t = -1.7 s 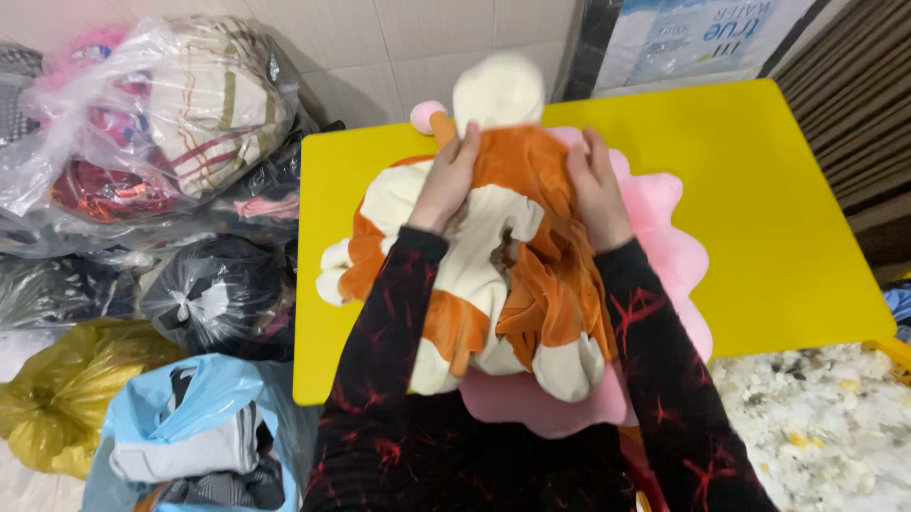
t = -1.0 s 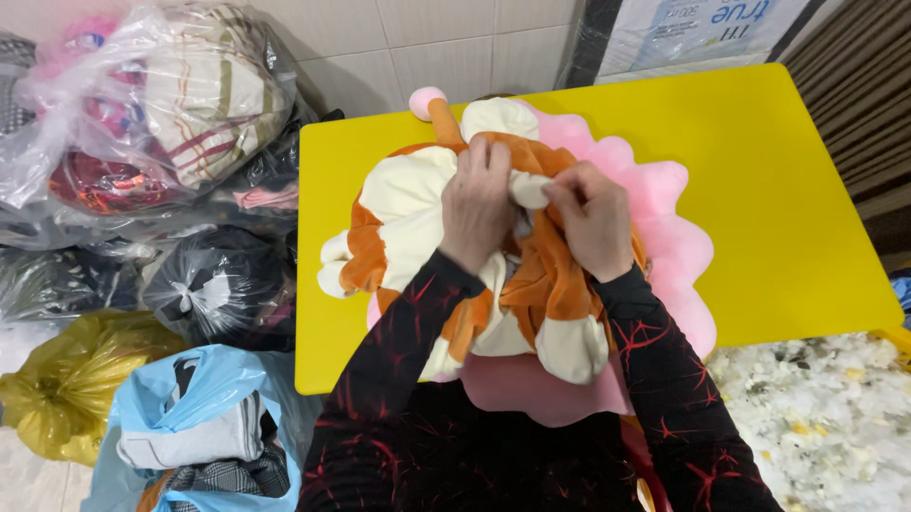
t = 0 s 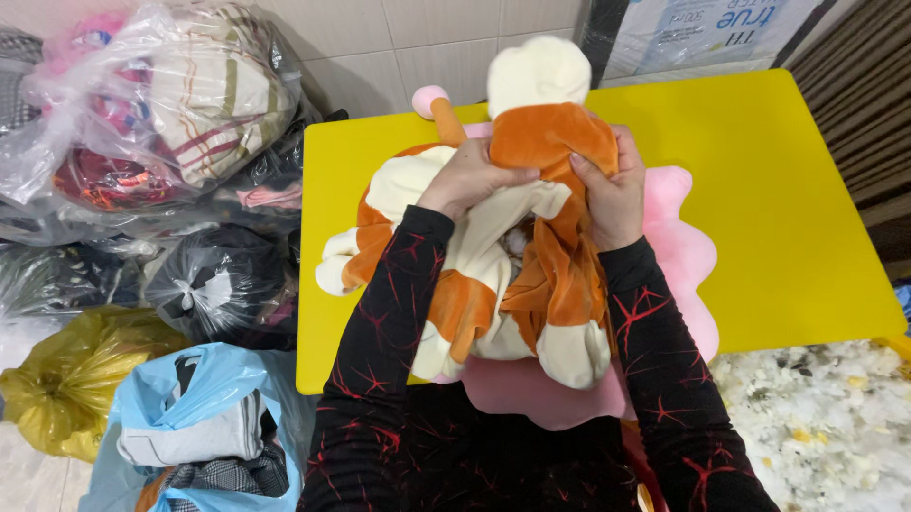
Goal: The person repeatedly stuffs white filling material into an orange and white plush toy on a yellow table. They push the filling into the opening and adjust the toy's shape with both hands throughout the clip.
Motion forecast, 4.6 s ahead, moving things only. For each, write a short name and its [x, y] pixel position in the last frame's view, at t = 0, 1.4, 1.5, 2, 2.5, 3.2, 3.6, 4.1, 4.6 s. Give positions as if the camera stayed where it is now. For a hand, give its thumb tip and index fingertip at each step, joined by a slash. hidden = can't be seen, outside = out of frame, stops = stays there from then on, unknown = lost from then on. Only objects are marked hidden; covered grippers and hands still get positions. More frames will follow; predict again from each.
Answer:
left hand: [536, 172]/[532, 147] [502, 180]/[500, 211] [503, 181]/[496, 211] [512, 170]/[506, 152] [513, 170]/[519, 177] [514, 197]/[517, 185] [512, 169]/[517, 164] [501, 175]/[510, 146] [504, 119]/[471, 84]
right hand: [572, 155]/[586, 126] [516, 199]/[512, 171] [523, 192]/[518, 172] [543, 180]/[531, 170] [541, 155]/[537, 173] [539, 168]/[543, 144] [527, 177]/[529, 148] [537, 182]/[537, 158] [554, 164]/[583, 115]

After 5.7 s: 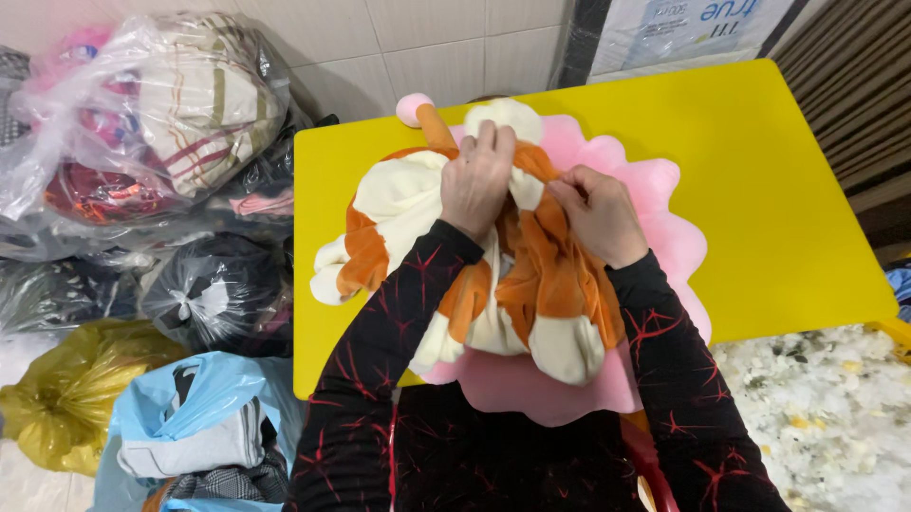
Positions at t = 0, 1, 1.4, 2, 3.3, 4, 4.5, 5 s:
left hand: [501, 155]/[501, 146] [491, 158]/[453, 181] [477, 131]/[496, 141] [508, 194]/[503, 167] [498, 177]/[491, 149] [528, 194]/[521, 201] [533, 216]/[526, 219] [549, 172]/[545, 142]
right hand: [555, 193]/[562, 194] [516, 217]/[526, 121] [551, 169]/[550, 146] [522, 182]/[535, 172] [517, 237]/[504, 212] [523, 174]/[522, 144] [545, 162]/[539, 131] [548, 155]/[542, 144]

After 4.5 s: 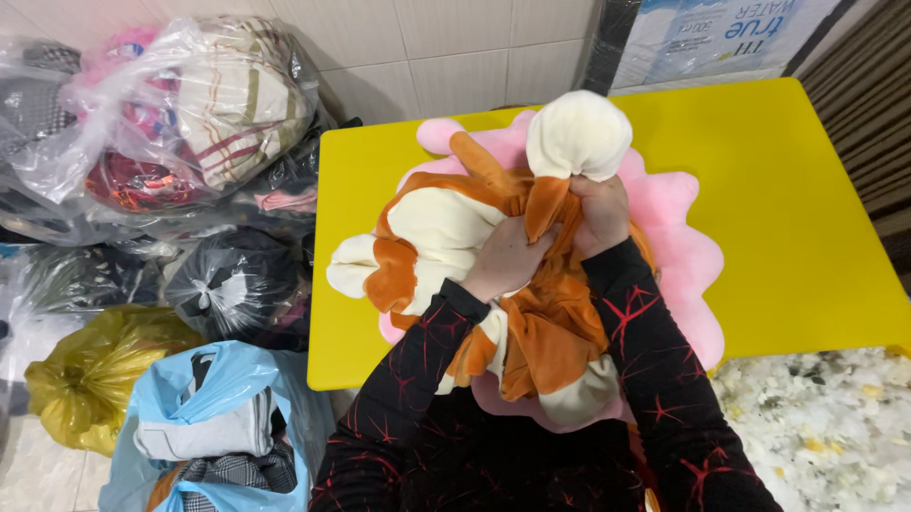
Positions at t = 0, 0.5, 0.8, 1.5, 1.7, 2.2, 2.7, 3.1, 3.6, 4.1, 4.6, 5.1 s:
orange and white plush toy with pink frill: [517, 263] [517, 271] [514, 270] [512, 264] [506, 267] [513, 262] [515, 267] [509, 257] [519, 252] [485, 237] stops
handful of white filling: hidden hidden hidden hidden hidden hidden hidden hidden hidden hidden [706, 497] [787, 467]
left hand: [554, 229]/[547, 232] [575, 187]/[571, 158] [534, 164]/[529, 147] [504, 170]/[493, 171] [515, 186]/[494, 181] [535, 194]/[523, 169] [498, 226]/[522, 163] [454, 184]/[462, 175] [548, 232]/[562, 194] [721, 491]/[755, 470] [715, 462]/[724, 470] [774, 459]/[789, 429]
right hand: [567, 177]/[563, 148] [573, 171]/[567, 160] [541, 196]/[542, 192] [536, 253]/[556, 203] [585, 199]/[594, 170] [569, 203]/[577, 192] [554, 248]/[557, 205] [600, 210]/[637, 191] [669, 279]/[686, 254] outside/[776, 505] outside/[743, 497] [770, 472]/[810, 446]

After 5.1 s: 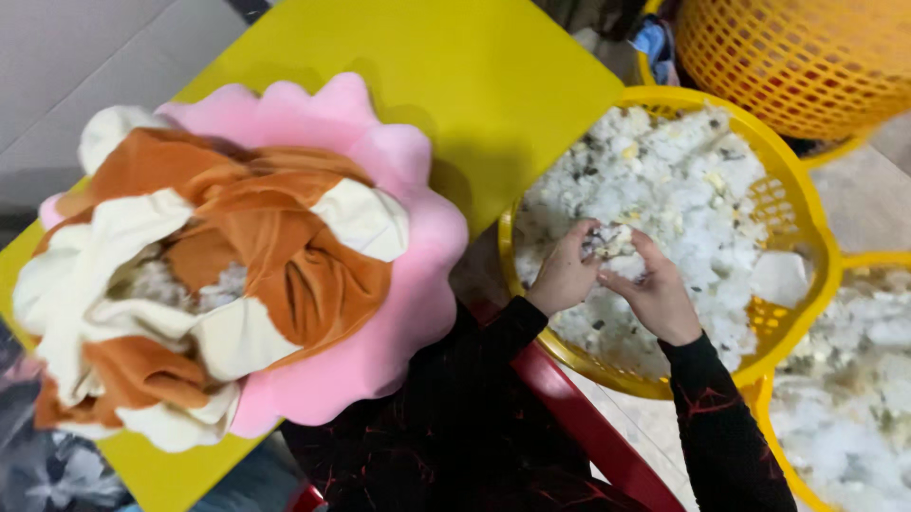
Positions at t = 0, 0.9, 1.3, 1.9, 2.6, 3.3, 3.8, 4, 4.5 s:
orange and white plush toy with pink frill: [228, 270] [254, 259] [265, 242] [260, 245] [225, 248] [225, 248] [225, 248] [225, 248] [252, 237]
handful of white filling: [615, 250] [210, 242] [229, 225] [240, 227] [194, 243] [194, 243] [194, 243] [194, 243] hidden
handful of white filling: hidden hidden hidden hidden [577, 301] [576, 303] [578, 192] [392, 185] [189, 222]
left hand: [599, 255]/[598, 222] [161, 305]/[147, 275] [149, 241]/[145, 240] [188, 258]/[185, 255] [564, 308]/[566, 290] [561, 300]/[563, 281] [542, 240]/[530, 196] [370, 242]/[353, 192] [202, 271]/[200, 255]
right hand: [597, 272]/[613, 228] [218, 272]/[203, 246] [226, 216]/[222, 217] [248, 233]/[218, 208] [577, 322]/[579, 291] [586, 309]/[583, 297] [610, 209]/[613, 194] [433, 184]/[419, 175] [241, 236]/[191, 191]

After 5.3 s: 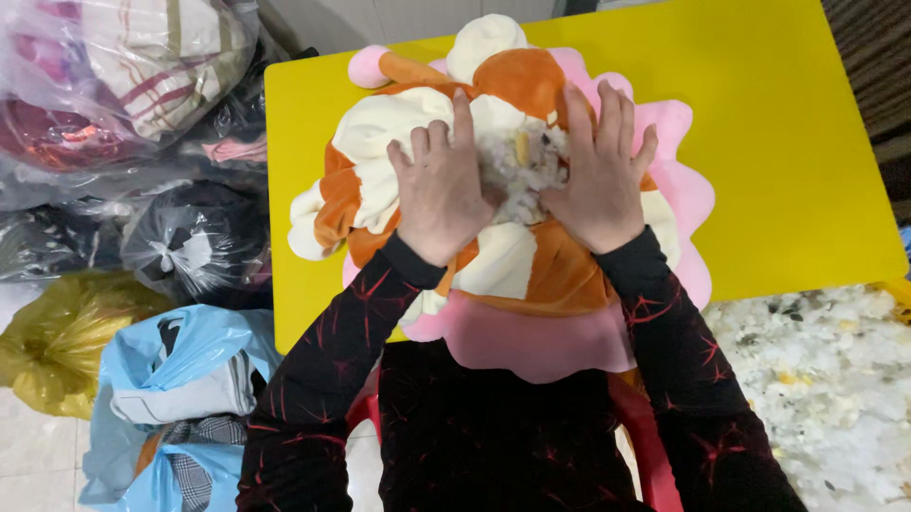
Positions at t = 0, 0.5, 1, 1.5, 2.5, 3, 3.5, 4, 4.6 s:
handful of white filling: [521, 168] [516, 159] [508, 180] [527, 176] [527, 176] [527, 176] [527, 176] [527, 181] [543, 175]
left hand: [484, 194]/[455, 100] [452, 120]/[458, 90] [488, 161]/[484, 79] [513, 196]/[476, 90] [446, 152]/[451, 134] [518, 192]/[481, 157] [528, 133]/[508, 83] [513, 164]/[484, 66] [516, 156]/[498, 77]
right hand: [545, 187]/[573, 89] [543, 171]/[562, 84] [515, 211]/[520, 168] [579, 185]/[575, 157] [624, 156]/[637, 153] [622, 154]/[628, 154] [590, 229]/[641, 139] [527, 189]/[565, 81] [559, 156]/[589, 52]

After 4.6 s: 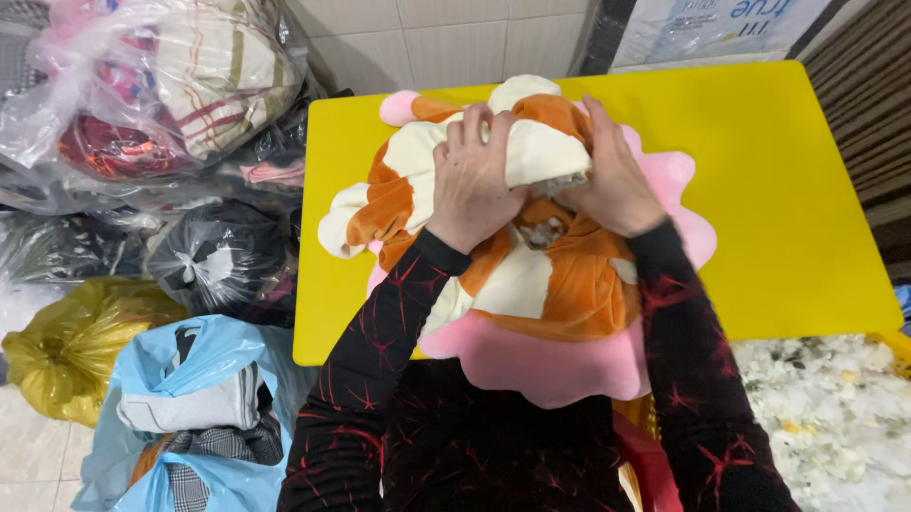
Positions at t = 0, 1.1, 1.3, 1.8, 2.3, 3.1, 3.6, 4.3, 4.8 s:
left hand: [523, 188]/[511, 117] [544, 210]/[542, 114] [535, 187]/[506, 115] [537, 179]/[526, 129] [527, 163]/[519, 148] [516, 175]/[521, 145] [549, 194]/[548, 178] [565, 154]/[532, 85] [543, 144]/[546, 129]
right hand: [562, 191]/[592, 101] [564, 188]/[591, 105] [553, 165]/[576, 112] [557, 161]/[565, 135] [575, 167]/[567, 140] [594, 168]/[578, 140] [581, 158]/[581, 157] [568, 167]/[575, 139] [567, 164]/[602, 98]

